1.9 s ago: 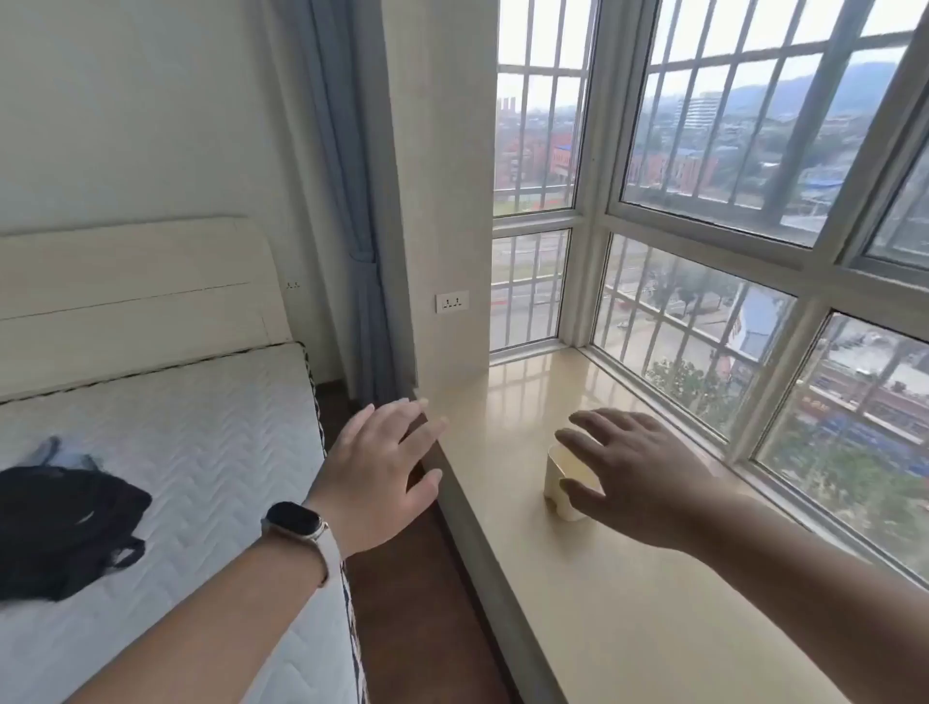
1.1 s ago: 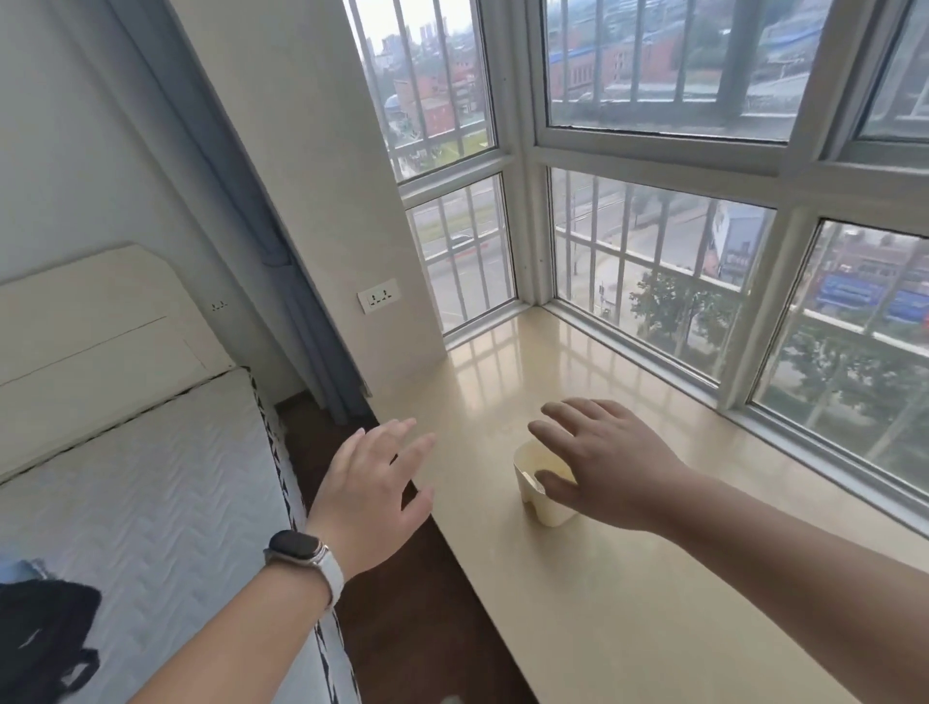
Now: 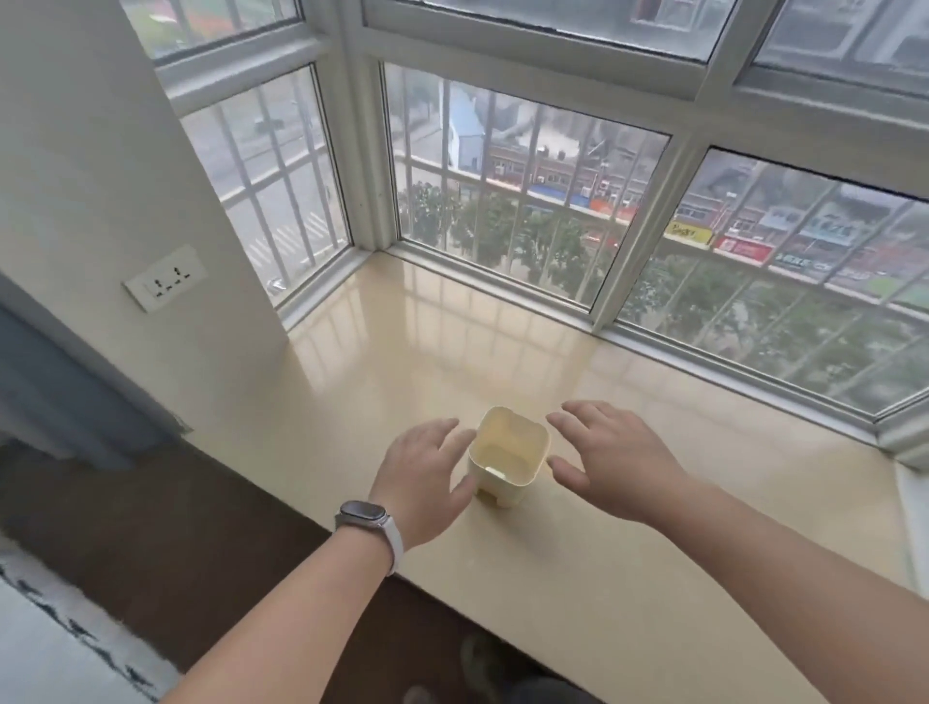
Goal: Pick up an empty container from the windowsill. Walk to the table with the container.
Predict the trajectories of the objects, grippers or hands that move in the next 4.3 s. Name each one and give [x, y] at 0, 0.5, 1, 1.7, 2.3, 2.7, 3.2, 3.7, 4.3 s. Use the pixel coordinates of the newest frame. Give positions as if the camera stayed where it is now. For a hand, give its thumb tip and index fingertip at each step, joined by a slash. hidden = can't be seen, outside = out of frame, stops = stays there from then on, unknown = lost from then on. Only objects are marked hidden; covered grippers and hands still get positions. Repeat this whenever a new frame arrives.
cream plastic container: [507, 454] [507, 454] [504, 453] [518, 446] [524, 431] [528, 406] [563, 442] [713, 545] outside
left hand: [470, 484]/[466, 454] [500, 485]/[488, 484] [508, 477]/[491, 476] [526, 470]/[513, 463] [512, 443]/[496, 435] [492, 413]/[494, 402] [508, 431]/[519, 427] [655, 519]/[664, 514] outside
right hand: [548, 454]/[546, 408] [565, 449]/[562, 428] [534, 430]/[533, 416] [561, 432]/[555, 416] [583, 434]/[571, 416] [576, 422]/[571, 399] [600, 473]/[605, 438] [773, 624]/[807, 580] outside

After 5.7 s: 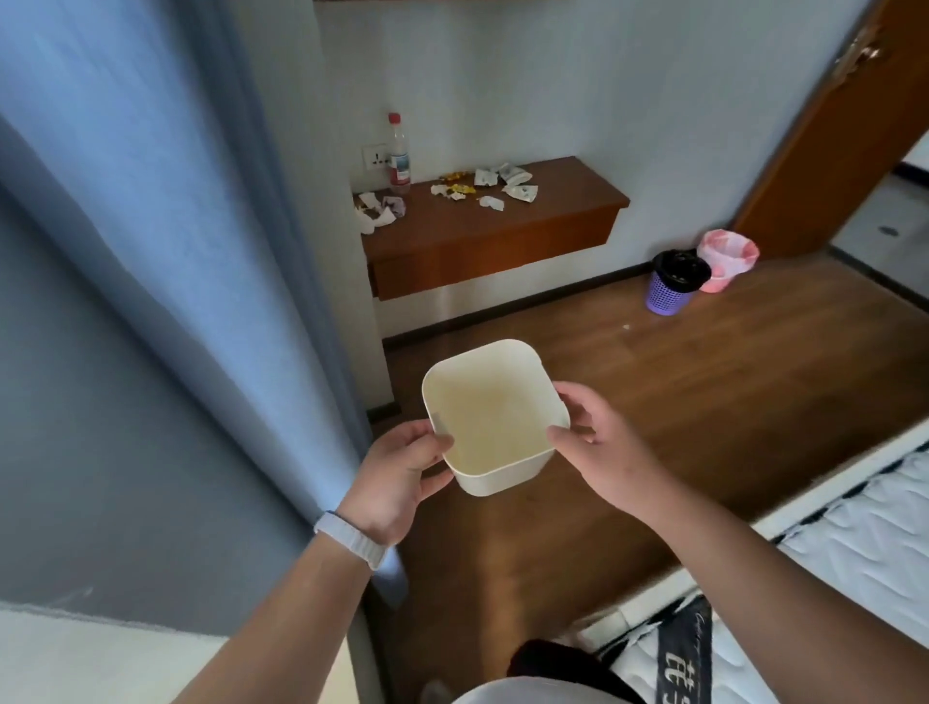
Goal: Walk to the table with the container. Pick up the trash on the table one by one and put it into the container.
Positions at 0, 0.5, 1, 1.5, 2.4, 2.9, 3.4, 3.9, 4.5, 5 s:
cream plastic container: [495, 414] [526, 343] [577, 249] [578, 201] [566, 149] [571, 137] [547, 136] [511, 129] [490, 139] [491, 145]
left hand: [448, 440]/[458, 432] [486, 359]/[492, 355] [541, 260]/[548, 255] [545, 212]/[549, 213] [542, 162]/[544, 163] [553, 150]/[551, 150] [534, 148]/[533, 149] [499, 138]/[496, 141] [485, 143]/[483, 148] [488, 150]/[486, 152]
right hand: [549, 429]/[546, 388] [571, 347]/[568, 322] [616, 261]/[614, 235] [609, 208]/[610, 185] [591, 153]/[589, 134] [595, 140]/[591, 123] [569, 132]/[560, 123] [533, 126]/[524, 120] [523, 167]/[516, 163] [524, 191]/[517, 183]

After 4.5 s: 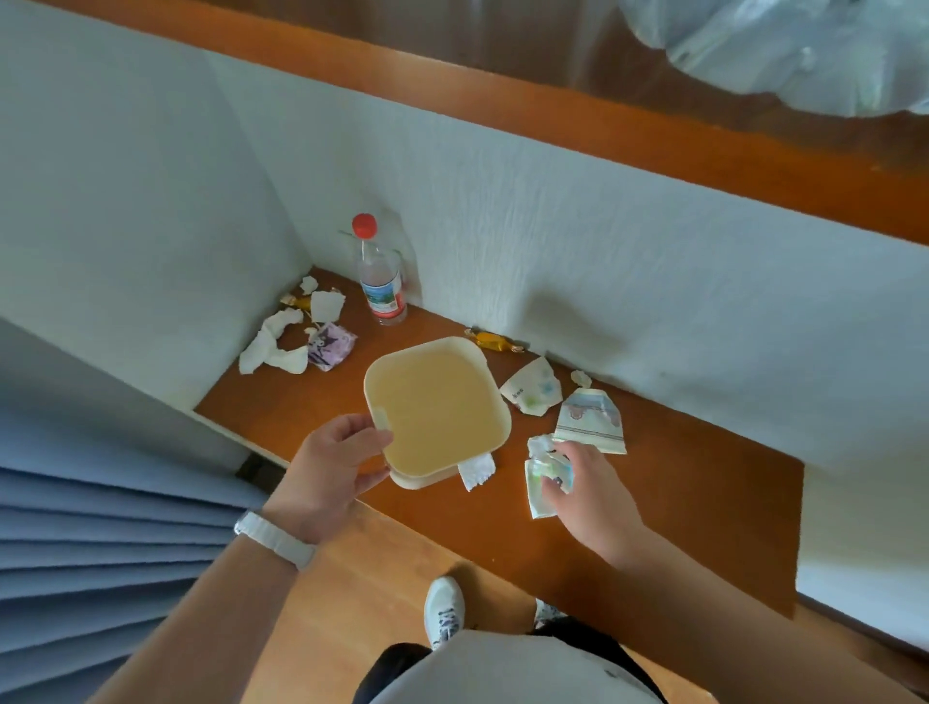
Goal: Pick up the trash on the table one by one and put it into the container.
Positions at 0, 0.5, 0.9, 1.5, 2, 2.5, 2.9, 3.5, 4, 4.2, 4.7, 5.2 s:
cream plastic container: [436, 411] [447, 414] [445, 405] [437, 402] [446, 390] [472, 380] [486, 384] [480, 408] [482, 423] [468, 415] [458, 393] [463, 392]
flattened paper cup with purple flower: [544, 486] [545, 487] [558, 481] [493, 374] [457, 402] [473, 396] [486, 399] [474, 426] [465, 438] [456, 432] [441, 403] [444, 404]
flattened paper cup with blue-grey band: [591, 420] [591, 420] [591, 420] [591, 420] [585, 418] [579, 417] [586, 428] [595, 371] [512, 402] [501, 400] [478, 399] [481, 399]
left hand: [388, 427]/[393, 423] [402, 436]/[407, 428] [401, 425]/[404, 417] [395, 416]/[397, 410] [403, 403]/[405, 399] [430, 393]/[433, 388] [443, 398]/[445, 393] [437, 420]/[440, 415] [444, 436]/[442, 427] [431, 430]/[428, 422] [418, 410]/[418, 405] [421, 408]/[420, 402]
right hand: [537, 472]/[553, 440] [544, 486]/[565, 449] [555, 467]/[562, 450] [502, 361]/[502, 344] [510, 372]/[517, 363] [586, 428]/[591, 384] [580, 431]/[601, 398] [600, 358]/[619, 342] [506, 391]/[522, 367] [497, 395]/[513, 371] [556, 426]/[561, 405] [558, 452]/[556, 449]

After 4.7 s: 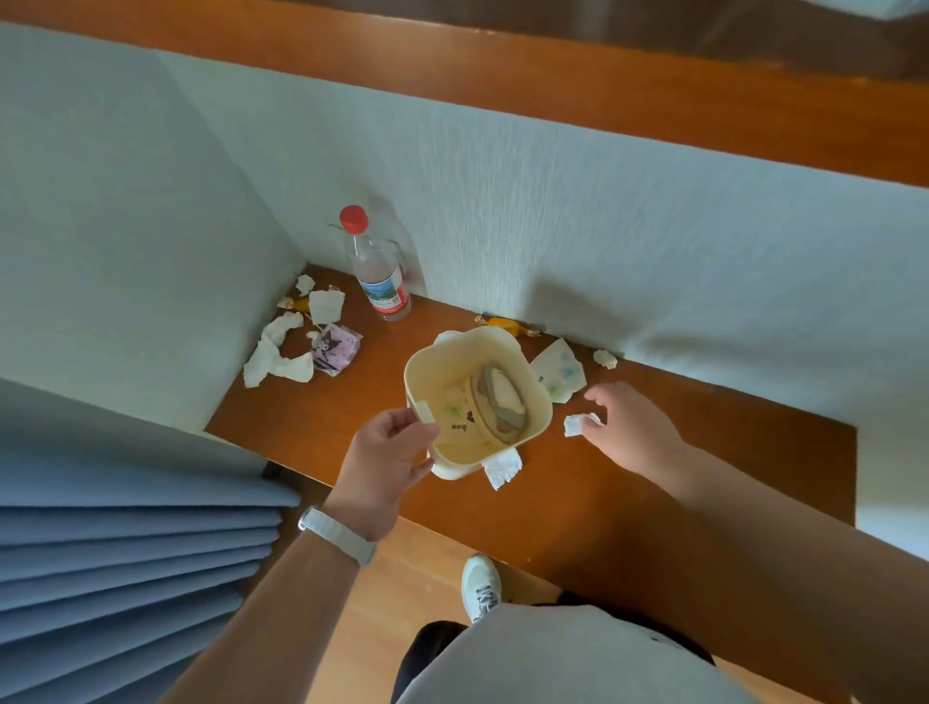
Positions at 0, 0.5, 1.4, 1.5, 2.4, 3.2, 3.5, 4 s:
cream plastic container: [476, 399] [481, 398] [441, 449] [436, 449] [381, 459] [396, 454] [404, 457] [414, 431]
flattened paper cup with purple flower: [459, 412] [462, 414] [425, 463] [421, 461] [366, 480] [379, 475] [386, 476] [403, 447]
flattened paper cup with blue-grey band: [498, 402] [502, 402] [466, 454] [460, 444] [407, 457] [422, 448] [436, 434] [441, 423]
small white tissue scrap: [579, 424] [580, 439] [473, 449] [458, 482] hidden hidden hidden hidden
larger white tissue piece: [502, 467] [502, 467] [502, 467] [502, 467] [492, 454] [434, 405] [416, 468] [407, 470]
left hand: [434, 423]/[433, 415] [437, 422]/[436, 413] [404, 469]/[405, 458] [397, 469]/[399, 458] [344, 501]/[342, 492] [360, 490]/[358, 485] [369, 487]/[370, 481] [373, 459]/[372, 449]
right hand: [583, 417]/[586, 393] [586, 442]/[584, 438] [471, 453]/[473, 431] [461, 460]/[464, 432] [504, 472]/[495, 449] [444, 422]/[437, 412] [434, 472]/[420, 442] [547, 385]/[563, 358]

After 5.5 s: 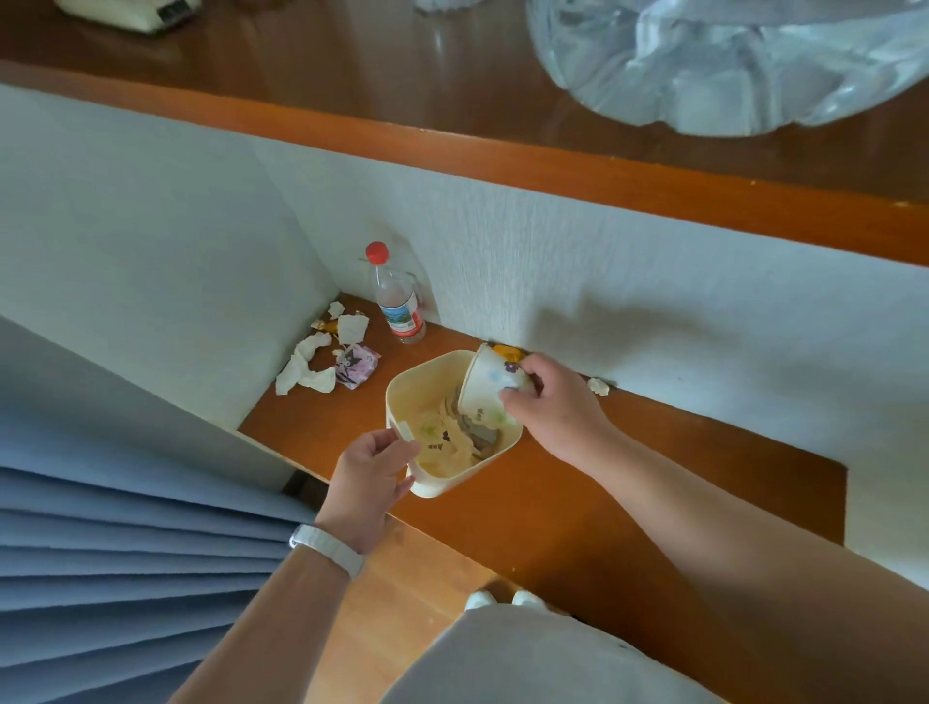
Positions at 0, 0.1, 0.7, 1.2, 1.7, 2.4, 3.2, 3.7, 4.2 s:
cream plastic container: [451, 420] [451, 423] [458, 431] [451, 438] [460, 445] [442, 448] [389, 419] [392, 406] [379, 413]
flattened paper cup with blue-grey band: [478, 433] [482, 451] [483, 430] [477, 435] [484, 440] [470, 442] [408, 414] [413, 400] [401, 406]
flattened paper cup with green and blue flowers: [489, 386] [484, 403] [454, 447] [450, 454] [459, 462] [439, 463] [379, 435] [381, 418] [366, 426]
tiny white paper wad: [598, 386] [598, 386] [602, 384] [604, 382] [555, 391] [469, 424] [406, 393] [413, 379] [399, 387]
left hand: [416, 438]/[414, 433] [416, 442]/[414, 435] [424, 457]/[422, 453] [419, 468]/[414, 465] [427, 471]/[425, 468] [410, 473]/[407, 472] [356, 452]/[356, 451] [359, 432]/[359, 432] [342, 440]/[344, 438]
right hand: [503, 391]/[510, 389] [491, 404]/[495, 392] [568, 396]/[568, 376] [602, 409]/[590, 390] [561, 396]/[557, 394] [464, 413]/[456, 391] [477, 402]/[486, 393] [487, 379]/[494, 383] [496, 399]/[498, 397]

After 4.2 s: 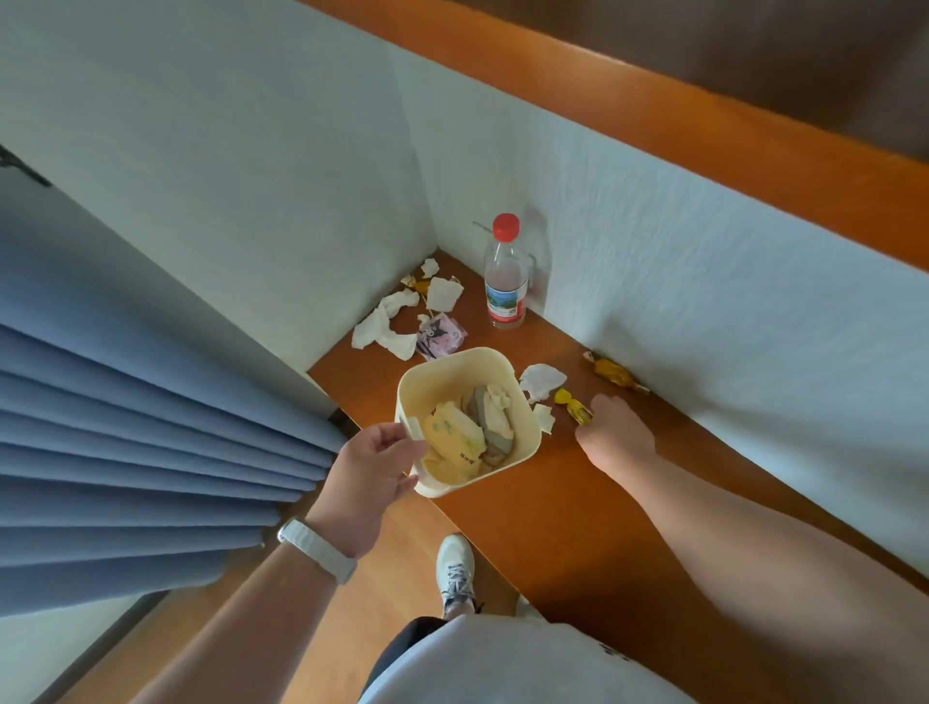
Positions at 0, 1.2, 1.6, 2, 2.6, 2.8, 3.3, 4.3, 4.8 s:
cream plastic container: [467, 420] [494, 428] [493, 412] [488, 402] [461, 388] [454, 386] [427, 362] [431, 335] [424, 334]
flattened paper cup with blue-grey band: [493, 420] [519, 427] [520, 417] [514, 405] [485, 394] [479, 392] [449, 365] [445, 338] [440, 336]
flattened paper cup with green and blue flowers: [453, 435] [480, 438] [479, 429] [474, 418] [447, 403] [439, 400] [413, 376] [405, 343] [402, 343]
tiny white paper wad: [498, 398] hidden [524, 393] [518, 382] [492, 372] [485, 369] [454, 344] [459, 324] [453, 322]
yellow candy wrapper: [575, 408] [497, 369] [493, 396] [488, 386] [463, 372] [455, 370] [427, 344] [418, 334] [416, 332]
orange-gold candy wrapper: [614, 372] [614, 372] [606, 368] [598, 364] [574, 361] [549, 326] [478, 342] [437, 376] [427, 376]
small crumpled white paper scrap: [543, 418] [543, 418] [543, 418] [543, 418] [543, 418] [543, 418] [540, 416] [535, 411] [528, 400]
left hand: [422, 441]/[423, 437] [450, 443]/[447, 437] [450, 432]/[448, 425] [444, 421]/[443, 415] [418, 404]/[421, 397] [413, 397]/[416, 392] [392, 375]/[391, 369] [392, 340]/[393, 332] [388, 338]/[384, 330]
right hand: [589, 423]/[591, 421] [492, 364]/[496, 357] [570, 346]/[569, 347] [604, 386]/[606, 362] [565, 375]/[571, 378] [530, 337]/[535, 337] [452, 358]/[461, 349] [530, 415]/[545, 393] [523, 404]/[531, 393]

